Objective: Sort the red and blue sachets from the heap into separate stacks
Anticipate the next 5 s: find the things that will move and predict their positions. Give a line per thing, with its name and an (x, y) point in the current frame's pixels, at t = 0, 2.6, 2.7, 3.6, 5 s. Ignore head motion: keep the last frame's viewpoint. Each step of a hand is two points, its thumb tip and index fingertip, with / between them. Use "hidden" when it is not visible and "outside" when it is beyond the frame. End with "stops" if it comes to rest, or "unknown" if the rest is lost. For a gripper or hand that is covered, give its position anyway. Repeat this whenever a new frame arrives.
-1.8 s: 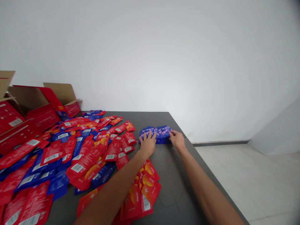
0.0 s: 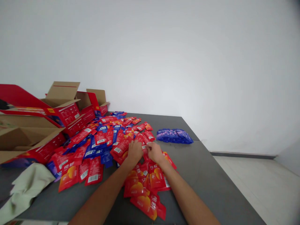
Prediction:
blue sachet: hidden (150, 142) (150, 141) (149, 138) (174, 130)
blue sachet: hidden (138, 146) (143, 152) stops
left hand: (140, 147)/(141, 147) (137, 139)/(138, 137) (139, 137)/(141, 137) (150, 146)/(148, 147) (149, 146)/(151, 147)
right hand: (150, 149)/(147, 151) (153, 143)/(151, 146) unknown

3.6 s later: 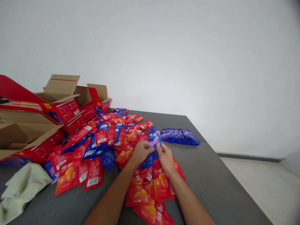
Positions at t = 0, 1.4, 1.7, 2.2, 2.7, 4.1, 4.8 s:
blue sachet: (155, 140) (181, 132) (181, 133) (182, 134) (182, 134) hidden hidden
blue sachet: (148, 161) (148, 161) (148, 161) (148, 161) (148, 161) (160, 147) (163, 143)
left hand: (155, 149)/(153, 149) (154, 148)/(156, 149) (154, 148)/(155, 148) (152, 153)/(155, 149) (152, 151)/(155, 147) (154, 146)/(155, 151) (160, 147)/(160, 147)
right hand: (158, 144)/(154, 148) (184, 134)/(184, 137) (184, 134)/(185, 137) (183, 137)/(184, 140) (182, 139)/(183, 142) (162, 147)/(158, 153) (165, 147)/(159, 144)

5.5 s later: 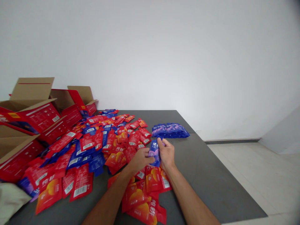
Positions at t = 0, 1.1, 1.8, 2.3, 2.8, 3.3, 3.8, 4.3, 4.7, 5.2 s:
blue sachet: (155, 153) (155, 131) (165, 128) (164, 129) (166, 129) hidden hidden hidden hidden hidden
stack of blue sachets: (170, 131) (170, 131) (170, 131) (170, 131) (170, 131) (170, 130) (169, 129) (169, 124) (168, 118) (167, 113)
left hand: (158, 159)/(157, 157) (149, 144)/(150, 142) (151, 147)/(151, 144) (151, 150)/(153, 147) (159, 139)/(161, 132) (168, 139)/(167, 127) (167, 136)/(169, 129) (168, 131)/(169, 124) (168, 124)/(168, 118) (167, 118)/(167, 114)
right hand: (159, 139)/(158, 144) (159, 139)/(158, 142) (168, 129)/(168, 132) (168, 129)/(168, 133) (173, 130)/(174, 136) (175, 138)/(177, 126) (174, 137)/(176, 128) (174, 131)/(175, 123) (173, 124)/(174, 117) (171, 119)/(173, 113)

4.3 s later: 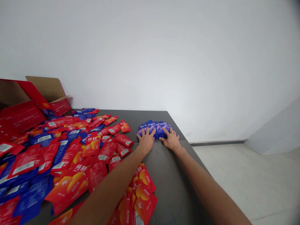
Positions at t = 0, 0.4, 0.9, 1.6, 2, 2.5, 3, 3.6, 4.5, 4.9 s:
stack of blue sachets: (155, 129) (155, 121) (155, 115) stops
left hand: (153, 138)/(155, 129) (155, 128)/(156, 121) (155, 121)/(155, 115) (153, 118)/(154, 111) (152, 119)/(154, 112) (150, 119)/(150, 113) (150, 117)/(150, 112) (149, 117)/(150, 112) (143, 130)/(143, 121) (125, 146)/(126, 136)
right hand: (161, 138)/(163, 128) (161, 128)/(163, 120) (160, 121)/(162, 114) (158, 117)/(161, 110) (162, 118)/(164, 111) (167, 120)/(167, 118) (165, 119)/(167, 115) (164, 117)/(165, 113) (155, 128)/(158, 119) (143, 144)/(145, 134)

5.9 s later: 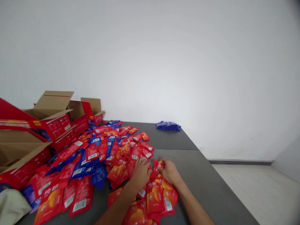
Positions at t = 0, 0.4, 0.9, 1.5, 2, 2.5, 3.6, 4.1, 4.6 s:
red sachet: (159, 167) (157, 162) (156, 165) (159, 175) (160, 174) (158, 175) (148, 168) (159, 153) (161, 151)
left hand: (150, 169)/(151, 166) (153, 166)/(153, 169) (157, 170)/(153, 169) (159, 180)/(156, 175) (160, 180)/(156, 175) (155, 165)/(153, 169) (146, 157)/(145, 164) (150, 163)/(150, 157) (151, 166)/(153, 162)
right hand: (160, 167)/(160, 164) (160, 155)/(161, 158) (160, 156)/(159, 159) (160, 155)/(164, 164) (164, 153)/(165, 162) (159, 156)/(159, 164) (154, 159)/(155, 168) (161, 156)/(163, 154) (163, 155)/(163, 151)

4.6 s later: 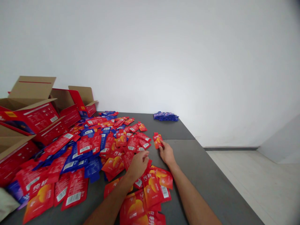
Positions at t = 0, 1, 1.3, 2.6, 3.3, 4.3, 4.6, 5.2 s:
red sachet: (158, 141) (166, 139) stops
red sachet: hidden (145, 137) (144, 139) (151, 145) (152, 156) (153, 162) (154, 161) (150, 155)
left hand: (148, 157)/(150, 152) (150, 141)/(150, 140) (144, 142)/(148, 140) (151, 152)/(151, 153) (148, 148)/(149, 155) (151, 151)/(151, 157) (151, 151)/(151, 159) (146, 148)/(146, 150)
right hand: (160, 146)/(160, 141) (167, 149)/(165, 142) (167, 149)/(164, 142) (153, 149)/(152, 153) (156, 148)/(154, 156) (156, 148)/(156, 156) (158, 147)/(157, 155) (154, 149)/(155, 146)

